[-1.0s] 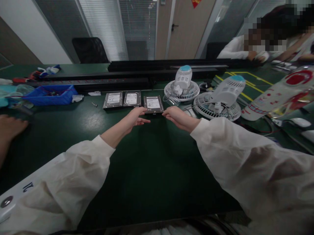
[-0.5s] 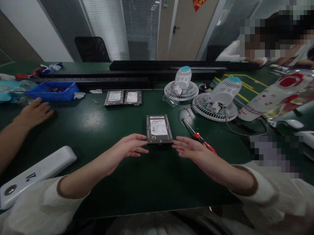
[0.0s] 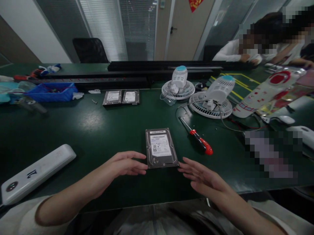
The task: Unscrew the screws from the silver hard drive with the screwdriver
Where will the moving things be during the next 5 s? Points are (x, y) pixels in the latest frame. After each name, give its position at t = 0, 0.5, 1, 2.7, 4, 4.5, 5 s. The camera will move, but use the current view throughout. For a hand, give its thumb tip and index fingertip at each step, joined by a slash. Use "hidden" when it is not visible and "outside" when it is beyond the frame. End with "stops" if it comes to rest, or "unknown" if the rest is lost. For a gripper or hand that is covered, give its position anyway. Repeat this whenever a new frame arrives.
silver hard drive with white label: (161, 148) (161, 148) (161, 149) (162, 154) (164, 159) stops
red and black screwdriver: (197, 136) (197, 136) (195, 135) hidden (199, 105) (192, 106) (189, 106)
left hand: (144, 162)/(147, 158) (146, 148)/(147, 148) (166, 133)/(164, 129) (160, 142)/(168, 133) (162, 150)/(172, 137) (165, 145)/(173, 136) (166, 144)/(173, 135)
right hand: (187, 179)/(178, 156) (196, 163)/(188, 149) (190, 143)/(199, 140) unknown

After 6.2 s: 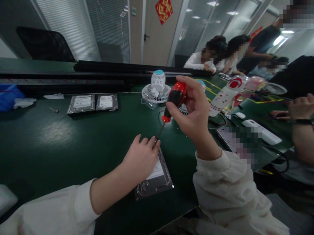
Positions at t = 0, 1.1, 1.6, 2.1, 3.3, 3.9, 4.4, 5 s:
left hand: (156, 152)/(159, 140) (156, 153)/(159, 141) (156, 153)/(159, 141) (156, 153)/(159, 141) (156, 152)/(159, 140) (156, 152)/(159, 140) (155, 138)/(156, 139) (155, 140)/(157, 140)

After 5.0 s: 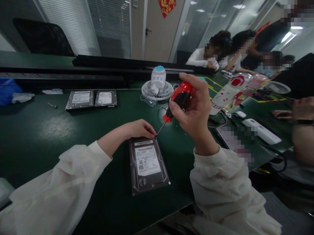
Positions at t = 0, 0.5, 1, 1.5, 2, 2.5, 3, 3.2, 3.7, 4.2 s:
right hand: (170, 104)/(179, 77) (171, 101)/(178, 76) (174, 98)/(178, 69) (172, 100)/(180, 68) (171, 101)/(176, 70) (174, 98)/(179, 70) (185, 96)/(181, 65) (183, 95)/(184, 67) (180, 96)/(190, 62) (180, 95)/(185, 64)

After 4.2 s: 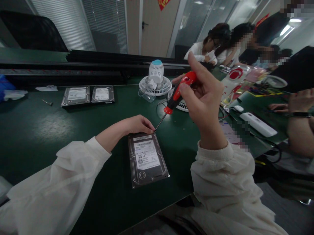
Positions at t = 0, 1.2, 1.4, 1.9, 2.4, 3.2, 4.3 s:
right hand: (179, 86)/(183, 53) (184, 84)/(187, 50) (180, 84)/(180, 57) (175, 89)/(176, 66) (180, 89)/(177, 59) (174, 89)/(177, 66) (179, 86)/(178, 63)

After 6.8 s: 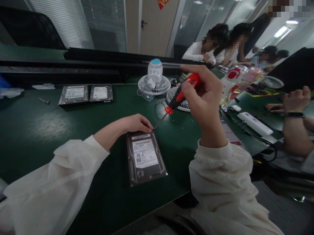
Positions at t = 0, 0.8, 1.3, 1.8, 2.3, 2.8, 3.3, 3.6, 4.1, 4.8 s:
red and black screwdriver: (176, 102) (176, 101) (175, 100) (176, 101) (174, 100) (173, 101) (173, 100) (173, 100) (169, 100) (170, 99)
right hand: (181, 84)/(177, 69) (186, 79)/(178, 68) (177, 85)/(179, 79) (181, 84)/(177, 70) (183, 84)/(189, 76) (178, 87)/(178, 67) (180, 88)/(189, 65) (177, 86)/(183, 61) (171, 90)/(183, 53) (173, 90)/(177, 65)

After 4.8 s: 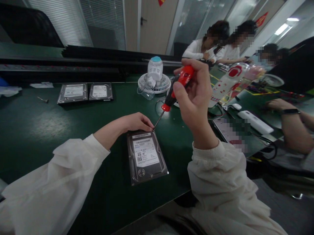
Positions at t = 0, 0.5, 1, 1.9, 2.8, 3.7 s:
right hand: (174, 88)/(178, 62) (172, 87)/(180, 59) (179, 84)/(183, 56) (178, 85)/(196, 57) (174, 88)/(191, 73) (171, 91)/(183, 65)

